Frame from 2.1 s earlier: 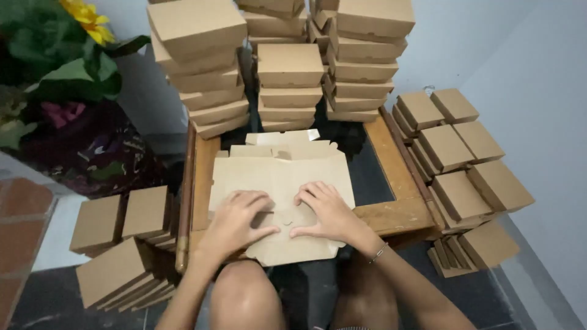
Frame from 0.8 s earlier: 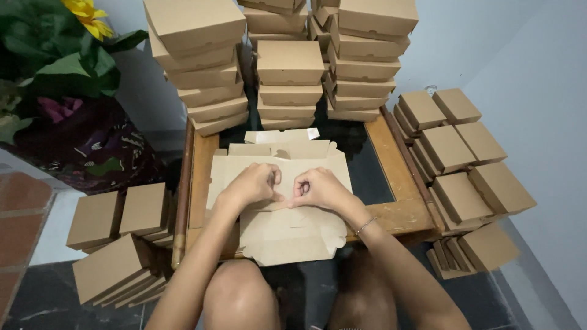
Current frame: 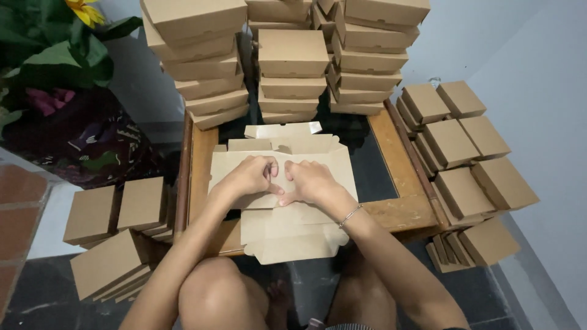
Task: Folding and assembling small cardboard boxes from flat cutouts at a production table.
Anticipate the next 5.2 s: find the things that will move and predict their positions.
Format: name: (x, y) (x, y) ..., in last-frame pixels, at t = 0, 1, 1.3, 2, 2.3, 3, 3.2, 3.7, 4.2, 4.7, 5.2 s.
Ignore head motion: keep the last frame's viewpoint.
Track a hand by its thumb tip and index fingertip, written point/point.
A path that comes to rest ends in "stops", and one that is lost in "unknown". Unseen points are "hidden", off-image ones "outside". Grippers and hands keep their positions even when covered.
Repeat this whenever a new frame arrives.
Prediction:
flat brown cardboard box cutout: (281, 176) (283, 176) (283, 176) (282, 180) (278, 182) (270, 176) (271, 173) (273, 175) (268, 179) stops
left hand: (280, 198)/(274, 180) (279, 197)/(274, 180) (280, 197)/(274, 181) (302, 232)/(301, 203) (301, 226)/(299, 204) (294, 226)/(290, 204) (296, 224)/(292, 199) (284, 200)/(291, 197) (305, 215)/(298, 206) (299, 192)/(299, 200) (290, 190)/(299, 184)
right hand: (282, 205)/(291, 182) (290, 207)/(308, 186) (307, 218)/(313, 189) (321, 225)/(325, 203) (328, 230)/(329, 203) (317, 224)/(319, 206) (318, 210)/(323, 203) (323, 222)/(326, 200) (326, 209)/(328, 204) (322, 190)/(322, 192) (316, 190)/(315, 179)

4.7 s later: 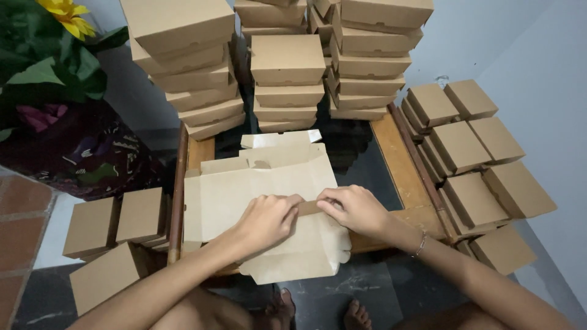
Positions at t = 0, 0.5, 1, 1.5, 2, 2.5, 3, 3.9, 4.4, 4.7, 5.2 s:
flat brown cardboard box cutout: (261, 193) (260, 195) (258, 196) (256, 196) (258, 196) (258, 195) (259, 196) (248, 205) stops
left hand: (295, 208)/(296, 217) (286, 206)/(295, 199) (285, 210)/(292, 202) (280, 205)/(290, 201) (278, 204)/(279, 207) (277, 206)/(277, 203) (278, 208)/(279, 203) (302, 212)/(288, 226) (300, 221)/(302, 221) (303, 229)/(309, 213) (300, 230)/(318, 205)
right hand: (320, 205)/(321, 207) (314, 205)/(313, 193) (310, 218)/(319, 199) (296, 220)/(303, 200) (283, 222)/(291, 202) (293, 223)/(312, 203) (321, 218)/(342, 202) (323, 235)/(329, 216) (324, 219)/(329, 219) (324, 210)/(332, 217) (322, 210)/(336, 210)

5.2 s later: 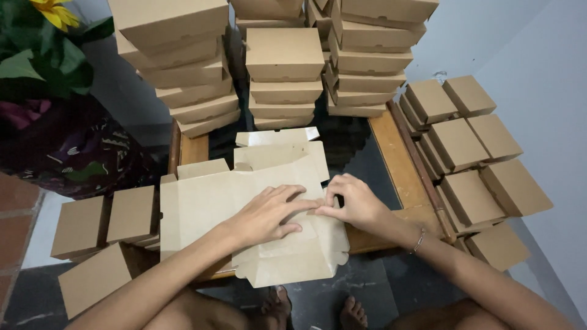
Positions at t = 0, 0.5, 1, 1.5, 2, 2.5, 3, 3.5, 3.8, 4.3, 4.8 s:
flat brown cardboard box cutout: (245, 202) (244, 201) (243, 202) (243, 201) (242, 202) (243, 202) (245, 204) (244, 210) (246, 210) (259, 210) (278, 230)
left hand: (297, 229)/(316, 204) (300, 231)/(317, 207) (299, 232)/(313, 208) (298, 231)/(314, 208) (298, 230)/(313, 204) (305, 241)/(314, 206) (297, 264)/(314, 207) (298, 254)/(315, 202) (299, 223)/(308, 208) (302, 189)/(304, 181) (308, 181)/(311, 175)
right hand: (319, 209)/(333, 208) (325, 214)/(346, 203) (326, 215)/(340, 194) (314, 216)/(324, 180) (300, 217)/(305, 171) (309, 218)/(318, 171) (321, 216)/(329, 173) (325, 219)/(327, 189) (325, 212)/(325, 204) (327, 171)/(322, 167) (309, 173)/(312, 166)

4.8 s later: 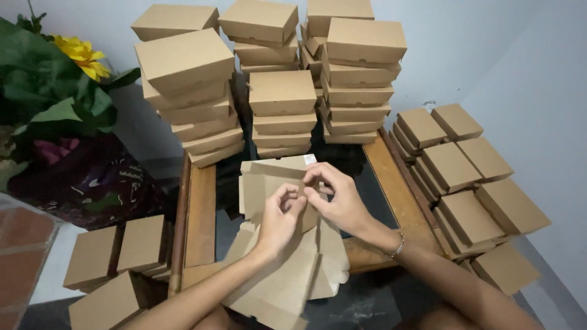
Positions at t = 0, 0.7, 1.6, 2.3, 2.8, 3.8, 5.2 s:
flat brown cardboard box cutout: (280, 246) (286, 238) (287, 238) (289, 239) (290, 237) (288, 243) (291, 245)
left hand: (306, 199)/(308, 194) (302, 190)/(301, 183) (302, 191)/(303, 186) (303, 190)/(304, 183) (305, 193)/(305, 181) (305, 195)/(307, 187) (306, 190)/(301, 178)
right hand: (306, 191)/(308, 185) (302, 187)/(302, 169) (306, 187)/(304, 168) (310, 185)/(308, 167) (312, 187)/(312, 167) (310, 187)/(311, 170) (314, 178)/(312, 166)

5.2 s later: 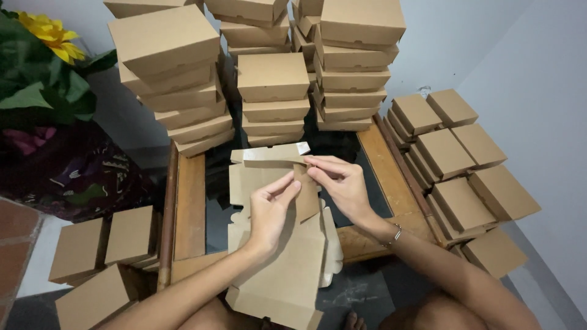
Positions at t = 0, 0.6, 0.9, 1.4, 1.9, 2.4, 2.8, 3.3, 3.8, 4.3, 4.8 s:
flat brown cardboard box cutout: (283, 238) (283, 241) (283, 242) (276, 236) (272, 232) (272, 237) (274, 240) (274, 241) (273, 235) (273, 234) (265, 221)
left hand: (299, 182)/(294, 169) (308, 183)/(302, 168) (313, 186)/(312, 170) (310, 188)/(318, 183) (308, 196)/(314, 208) (316, 198)/(310, 216) (315, 207)/(313, 220) (302, 210)/(309, 195) (306, 205)/(310, 187) (312, 206)/(321, 194) (320, 219)/(333, 206)
right hand: (308, 169)/(305, 157) (307, 173)/(308, 161) (310, 173)/(307, 165) (310, 177)/(309, 168) (319, 175)/(302, 167) (312, 194)/(306, 187) (310, 226)/(295, 191) (319, 213)/(305, 183) (311, 208)/(301, 167) (319, 203)/(303, 170) (329, 183)/(298, 154)

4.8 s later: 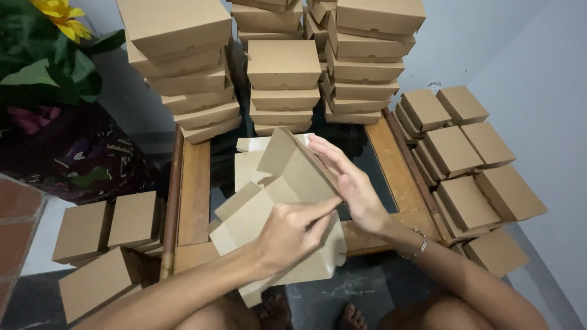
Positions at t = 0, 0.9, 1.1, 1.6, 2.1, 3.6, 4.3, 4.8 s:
flat brown cardboard box cutout: (273, 211) (273, 216) (272, 212) (271, 165) (255, 188) (260, 177) stops
left hand: (328, 212)/(342, 199) (339, 233)/(340, 233) (338, 232)/(336, 232) (352, 221)/(345, 192) (301, 165)/(317, 180) (310, 191)/(306, 183) (313, 188)/(300, 180) (308, 183)/(302, 175)
right hand: (341, 174)/(309, 144) (314, 179)/(316, 145) (323, 170)/(321, 144) (370, 151)/(374, 129) (322, 202)/(315, 166) (315, 188)/(321, 174) (319, 181)/(331, 173) (325, 172)/(330, 162)

